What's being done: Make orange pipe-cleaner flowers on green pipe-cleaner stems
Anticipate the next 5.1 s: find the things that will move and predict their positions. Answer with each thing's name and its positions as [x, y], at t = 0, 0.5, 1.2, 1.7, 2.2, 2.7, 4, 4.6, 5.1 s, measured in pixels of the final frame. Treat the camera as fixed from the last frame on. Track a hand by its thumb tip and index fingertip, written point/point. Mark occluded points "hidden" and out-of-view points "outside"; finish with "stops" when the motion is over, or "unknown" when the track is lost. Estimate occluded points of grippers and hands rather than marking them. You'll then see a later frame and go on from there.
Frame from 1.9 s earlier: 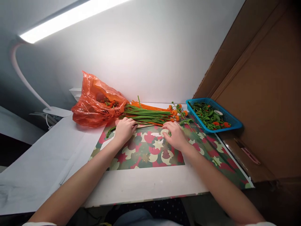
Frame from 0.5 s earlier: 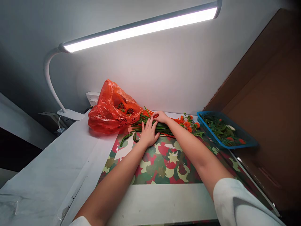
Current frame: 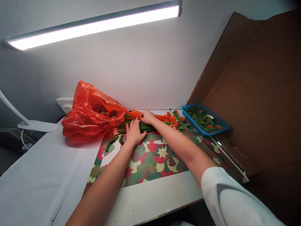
orange pipe cleaner: hidden [149, 117] [185, 76] [163, 123] [158, 121] [109, 159] [119, 167] [122, 164] [121, 163]
orange pipe cleaner: hidden [159, 117] [194, 41] [178, 158] [170, 126] [162, 163] [183, 160] [186, 162] [183, 163]
left hand: [145, 131]/[141, 121] [145, 131]/[141, 121] [146, 131]/[142, 120] [151, 116]/[158, 125] [139, 115]/[138, 118] [143, 145]/[142, 147] [150, 149]/[149, 152] [152, 156]/[150, 162] [151, 157]/[150, 163]
right hand: [138, 119]/[139, 116] [140, 116]/[141, 113] [184, 69]/[179, 73] [160, 131]/[163, 136] [178, 137]/[174, 141] [159, 159]/[159, 155] [154, 152]/[152, 152] [155, 155]/[155, 163] [154, 159]/[155, 162]

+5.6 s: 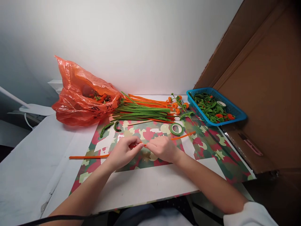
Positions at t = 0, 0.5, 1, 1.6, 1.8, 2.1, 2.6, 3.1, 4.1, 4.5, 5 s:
orange pipe cleaner: [106, 156] [109, 146] [111, 145] [109, 147] [109, 147] [108, 152] [111, 142] [109, 152] [107, 152] [102, 162] [92, 170]
orange pipe cleaner: [174, 139] [181, 151] [179, 150] [178, 148] [178, 149] [176, 148] [183, 152] [183, 152] [177, 139] [175, 137] [173, 137]
left hand: [143, 143]/[139, 151] [143, 148]/[142, 151] [142, 145]/[142, 149] [141, 144]/[144, 142] [141, 143]/[144, 142] [141, 144]/[142, 150] [140, 146]/[145, 147] [142, 148]/[142, 151] [141, 147]/[143, 150] [143, 147]/[139, 154] [142, 145]/[140, 147]
right hand: [149, 145]/[152, 152] [147, 142]/[150, 150] [148, 146]/[147, 148] [150, 142]/[149, 146] [151, 143]/[148, 146] [150, 146]/[147, 148] [145, 148]/[149, 148] [144, 148]/[149, 148] [150, 147]/[149, 149] [150, 146]/[153, 149] [150, 145]/[150, 150]

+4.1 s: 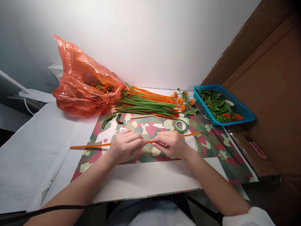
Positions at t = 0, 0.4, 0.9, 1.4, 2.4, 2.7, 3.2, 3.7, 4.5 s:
orange pipe cleaner: [109, 144] [104, 154] [93, 161] [110, 142] [110, 136] [114, 135] [104, 139] [104, 144] [101, 144]
orange pipe cleaner: [182, 136] [180, 133] [177, 134] [180, 133] [181, 133] [177, 138] [159, 139] [177, 135] [181, 137]
left hand: [144, 141]/[145, 144] [146, 142]/[141, 148] [145, 140]/[142, 142] [143, 138]/[146, 137] [140, 138]/[144, 138] [141, 142]/[149, 141] [139, 143]/[143, 143] [144, 138]/[139, 146] [138, 137]/[143, 138]
right hand: [154, 143]/[152, 144] [154, 142]/[156, 144] [153, 141]/[153, 145] [155, 140]/[153, 142] [155, 141]/[156, 145] [157, 142]/[158, 146] [148, 143]/[153, 147] [152, 140]/[152, 145] [155, 138]/[154, 143]

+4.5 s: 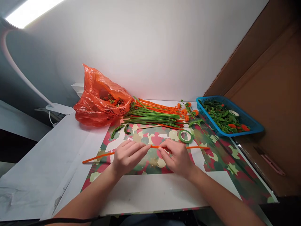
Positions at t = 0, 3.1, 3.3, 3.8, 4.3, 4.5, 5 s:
orange pipe cleaner: [113, 153] [124, 160] [122, 161] [116, 161] [113, 166] [114, 166] [104, 168]
orange pipe cleaner: [186, 148] [190, 161] [188, 164] [175, 147] stops
left hand: [146, 147]/[150, 148] [154, 168]/[150, 175] unknown
right hand: [161, 148]/[160, 153] [165, 175]/[163, 174] [164, 177]/[161, 175] [189, 134]/[190, 136] [220, 104]/[224, 103] [227, 99]/[225, 101] [213, 99]/[212, 101]

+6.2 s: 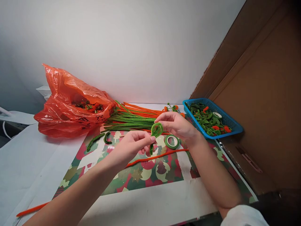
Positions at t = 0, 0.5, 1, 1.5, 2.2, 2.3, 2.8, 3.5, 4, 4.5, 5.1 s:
green pipe-cleaner leaf with stalk: [157, 130] [156, 130] [157, 131] [157, 129] [159, 135] [159, 135] [156, 135] [158, 135] [160, 137] [159, 133] [160, 134]
left hand: [158, 139]/[149, 149] [158, 140]/[149, 151] [157, 135]/[155, 146] [155, 134]/[150, 144] [156, 139]/[151, 152] [157, 140]/[151, 153] [157, 139]/[147, 154] [157, 137]/[154, 149] [162, 148]/[152, 154] [160, 142]/[151, 150] [161, 143]/[154, 150]
right hand: [158, 124]/[156, 123] [156, 132]/[154, 124] [158, 131]/[156, 126] [163, 114]/[163, 115] [159, 145]/[153, 134] [159, 145]/[153, 135] [157, 137]/[154, 128] [161, 140]/[154, 130] [164, 141]/[157, 130] [168, 137]/[155, 123] [163, 140]/[155, 129]

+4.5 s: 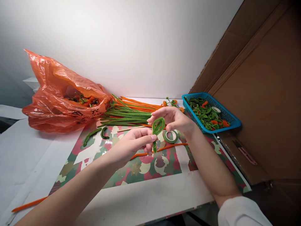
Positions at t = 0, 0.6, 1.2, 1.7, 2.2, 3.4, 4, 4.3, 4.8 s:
green pipe-cleaner leaf with stalk: [158, 127] [158, 128] [148, 122] [140, 125] [142, 129] hidden hidden hidden hidden
left hand: [158, 136]/[149, 145] [159, 138]/[152, 145] [153, 130]/[145, 139] [143, 130]/[133, 136] [144, 134]/[133, 140] [146, 129]/[143, 131] [153, 132]/[151, 141] [156, 135]/[151, 148] [159, 138]/[150, 150]
right hand: [167, 131]/[153, 117] [162, 134]/[154, 123] [147, 125]/[146, 126] [140, 131]/[143, 127] [141, 137]/[144, 132] [200, 98]/[200, 99] [161, 120]/[162, 119] [154, 115]/[153, 119] [155, 125]/[150, 120]

